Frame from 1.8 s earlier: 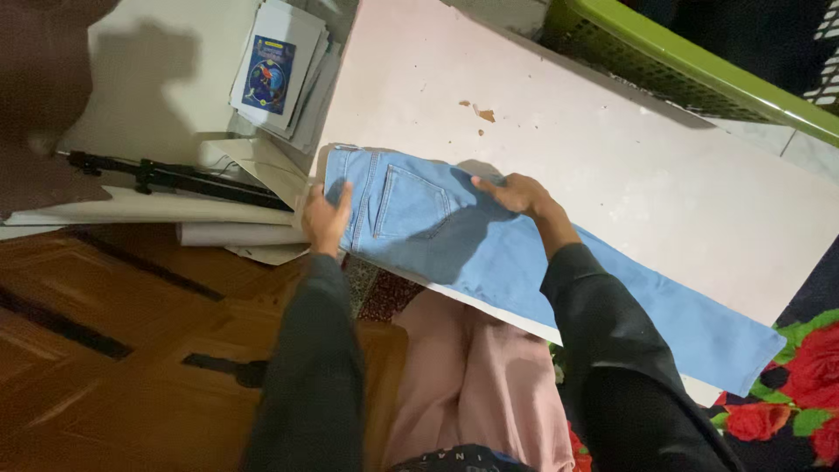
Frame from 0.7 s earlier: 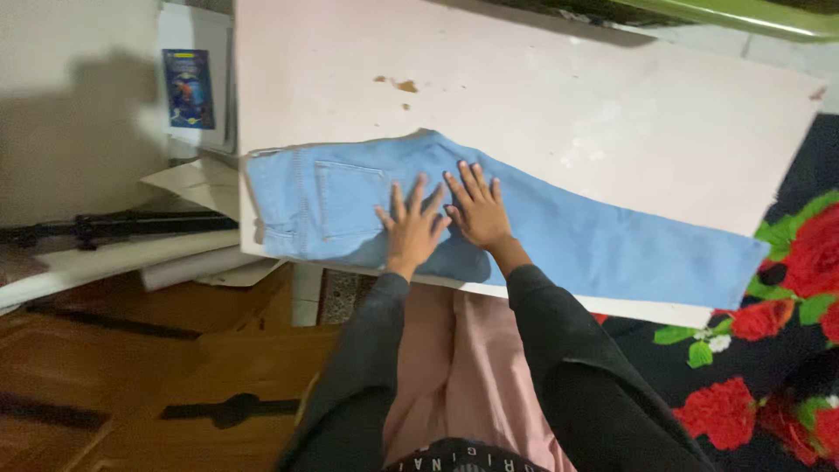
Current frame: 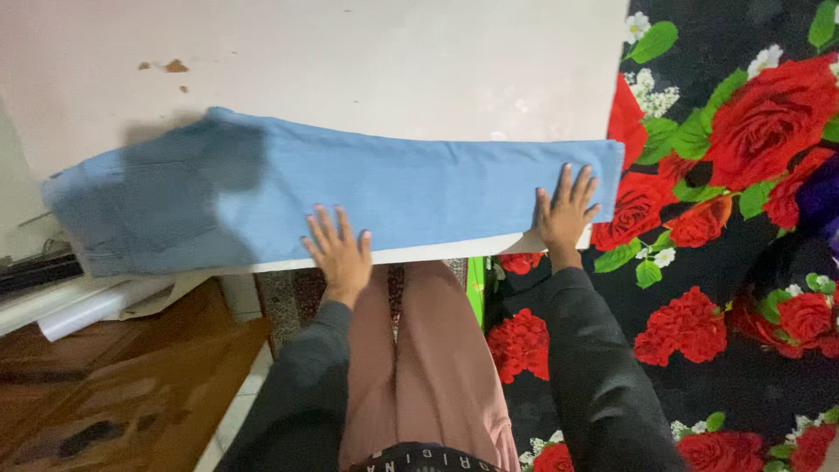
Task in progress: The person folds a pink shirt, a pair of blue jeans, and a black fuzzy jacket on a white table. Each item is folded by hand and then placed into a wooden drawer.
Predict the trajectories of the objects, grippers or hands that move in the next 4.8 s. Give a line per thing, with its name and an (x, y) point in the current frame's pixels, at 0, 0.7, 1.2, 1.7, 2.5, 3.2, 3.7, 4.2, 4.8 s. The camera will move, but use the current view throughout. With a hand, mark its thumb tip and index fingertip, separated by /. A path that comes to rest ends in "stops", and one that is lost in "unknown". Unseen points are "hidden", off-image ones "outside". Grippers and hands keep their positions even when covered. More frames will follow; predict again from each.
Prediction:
light blue jeans: (328, 190) (339, 194) (330, 197) (237, 202) (216, 202) (339, 195) (289, 192) (290, 199) (294, 205)
left hand: (366, 231)/(335, 207) (436, 243)/(422, 211) (437, 250)/(421, 215) (350, 240)/(343, 224) (292, 275)/(263, 229) (365, 263)/(359, 219) (194, 213)/(234, 198) (238, 230)/(211, 227) (224, 237)/(192, 240)
right hand: (538, 192)/(569, 166) (573, 197)/(603, 206) (563, 185)/(573, 186) (298, 223)/(307, 200) (390, 201)/(419, 209) (476, 188)/(501, 190) (203, 219)/(216, 209) (334, 202)/(343, 162) (351, 201)/(379, 200)

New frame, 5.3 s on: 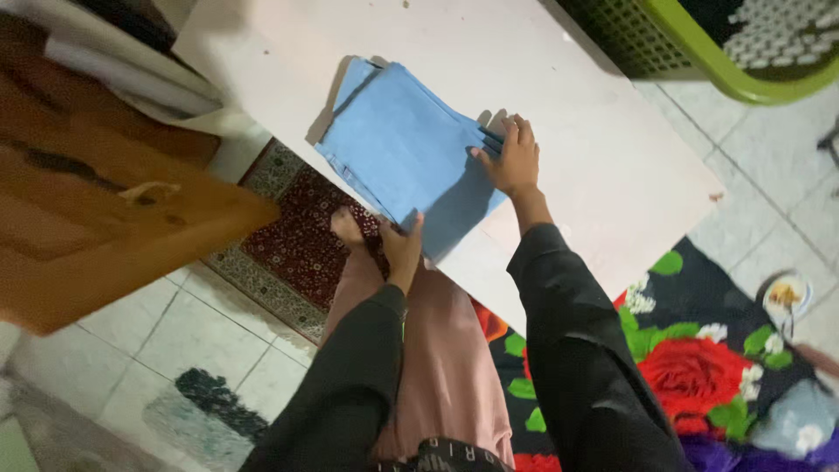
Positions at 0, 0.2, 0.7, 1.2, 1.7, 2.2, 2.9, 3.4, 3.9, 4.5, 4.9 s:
light blue jeans: (413, 155) (418, 156) (418, 178) (378, 300) (278, 334) (179, 253) (85, 203) (89, 201) (62, 183) (137, 191) (145, 201)
left hand: (418, 216)/(388, 219) (426, 214)/(398, 224) (407, 215)/(383, 211) (376, 296)/(342, 270) (276, 312)/(270, 293) (192, 278)/(172, 234) (180, 264)/(146, 217) (154, 241)/(123, 202) (127, 219)/(55, 196) (99, 206)/(80, 190) (133, 223)/(104, 204)
right hand: (472, 154)/(509, 119) (468, 149)/(501, 122) (466, 196)/(486, 158) (437, 265)/(426, 257) (326, 288)/(315, 277) (265, 265)/(242, 227) (214, 232)/(202, 215) (191, 238)/(169, 218) (136, 191)/(103, 169) (151, 147)/(159, 143) (144, 154)/(144, 139)

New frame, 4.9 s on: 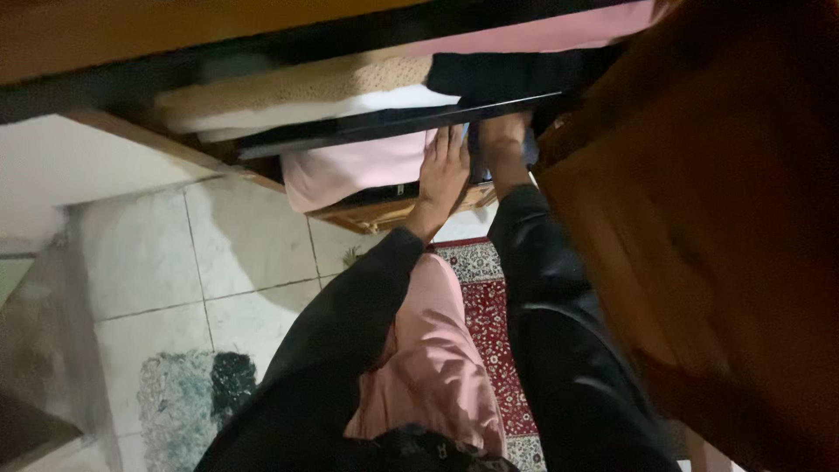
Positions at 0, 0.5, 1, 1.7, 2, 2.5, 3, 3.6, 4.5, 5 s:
light blue jeans: (477, 147) (489, 147) (470, 164) (678, 104) stops
left hand: (458, 153)/(461, 128) (448, 164)/(455, 132) (450, 174)/(450, 143) (560, 410)/(588, 381) outside outside outside outside outside outside
right hand: (485, 112)/(491, 103) (473, 191)/(478, 156) (477, 182)/(480, 149) (643, 425)/(640, 409) outside outside outside outside outside outside

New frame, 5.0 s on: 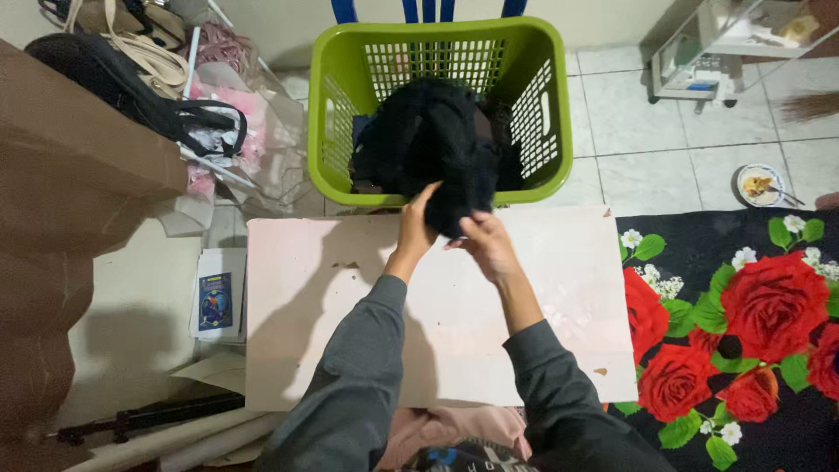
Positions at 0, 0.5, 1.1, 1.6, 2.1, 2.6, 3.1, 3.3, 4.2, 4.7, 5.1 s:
black fuzzy jacket: (443, 151) (447, 264) (517, 339) outside outside (601, 464) (510, 356) (501, 326) (474, 326) (460, 362) (429, 376)
left hand: (441, 214)/(440, 182) (413, 269)/(416, 254) (434, 302)/(416, 250) (515, 394)/(535, 330) (541, 363)/(529, 324) (411, 291)/(418, 272) (383, 267)/(367, 253) (416, 283)/(390, 268) (512, 388)/(496, 379) (457, 402)/(473, 384) (437, 418)/(433, 399)
right hand: (471, 217)/(463, 224) (481, 214)/(465, 214) (543, 308)/(536, 295) (635, 384)/(620, 370) (704, 360)/(693, 329) (672, 310)/(668, 291) (635, 290)/(645, 278) (610, 297)/(624, 279) (542, 352)/(543, 354) (501, 388)/(509, 394) (479, 363)/(465, 374)

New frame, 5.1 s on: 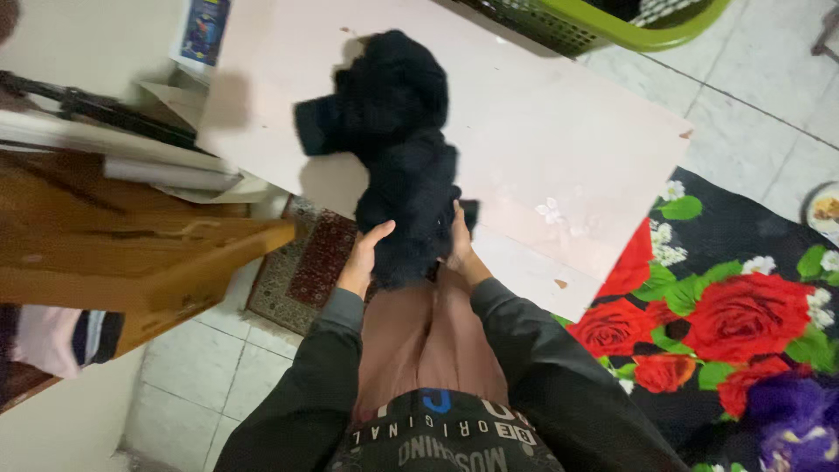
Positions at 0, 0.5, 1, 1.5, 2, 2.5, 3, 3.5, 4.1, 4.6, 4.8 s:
black fuzzy jacket: (400, 157) (387, 148) (469, 113) (510, 118) (523, 143) (546, 176) (524, 168) (541, 141) (529, 129) (508, 152) (514, 147)
left hand: (388, 223)/(392, 209) (335, 245)/(354, 231) (379, 178)/(383, 174) (415, 150)/(448, 150) (438, 174)/(461, 142) (429, 125)/(419, 118) (410, 160)/(408, 153) (430, 122)/(429, 119) (407, 162)/(399, 158) (404, 188)/(388, 169) (392, 167)/(378, 151)
right hand: (456, 201)/(435, 210) (412, 93)/(452, 85) (580, 64)/(598, 61) (478, 200)/(459, 186) (500, 216)/(496, 204) (587, 229)/(644, 197) (623, 245)/(634, 229) (685, 195)/(654, 172) (515, 150)/(516, 149) (468, 184)/(468, 195) (503, 172)/(502, 185)

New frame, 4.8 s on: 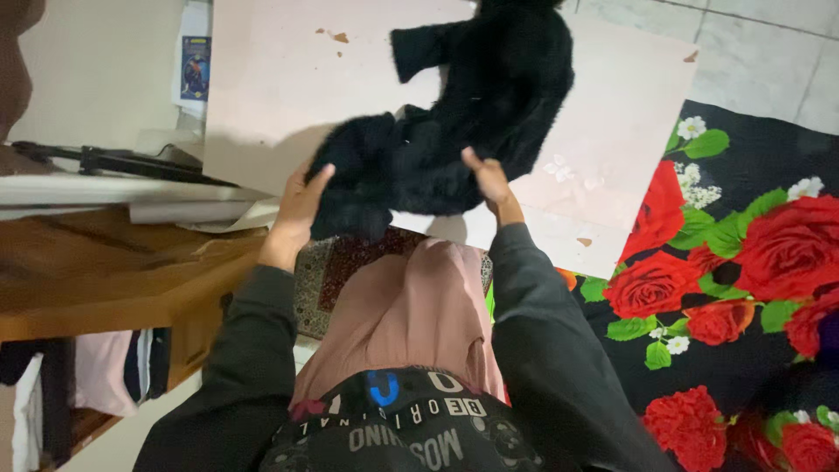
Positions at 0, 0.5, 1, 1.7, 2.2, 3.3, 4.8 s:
black fuzzy jacket: (465, 125) (489, 143) (484, 138) (475, 130) (473, 144) (472, 136) (464, 137)
left hand: (334, 167)/(325, 155) (368, 196)/(342, 193) (373, 106)/(365, 110) (368, 165)/(361, 163) (387, 220)/(370, 211) (419, 135)/(413, 122) (388, 203)/(364, 197)
right hand: (467, 152)/(472, 166) (575, 206)/(571, 196) (636, 154)/(618, 151) (578, 196)/(570, 195) (547, 237)/(554, 251) (567, 95)/(573, 99) (486, 227)/(495, 200)

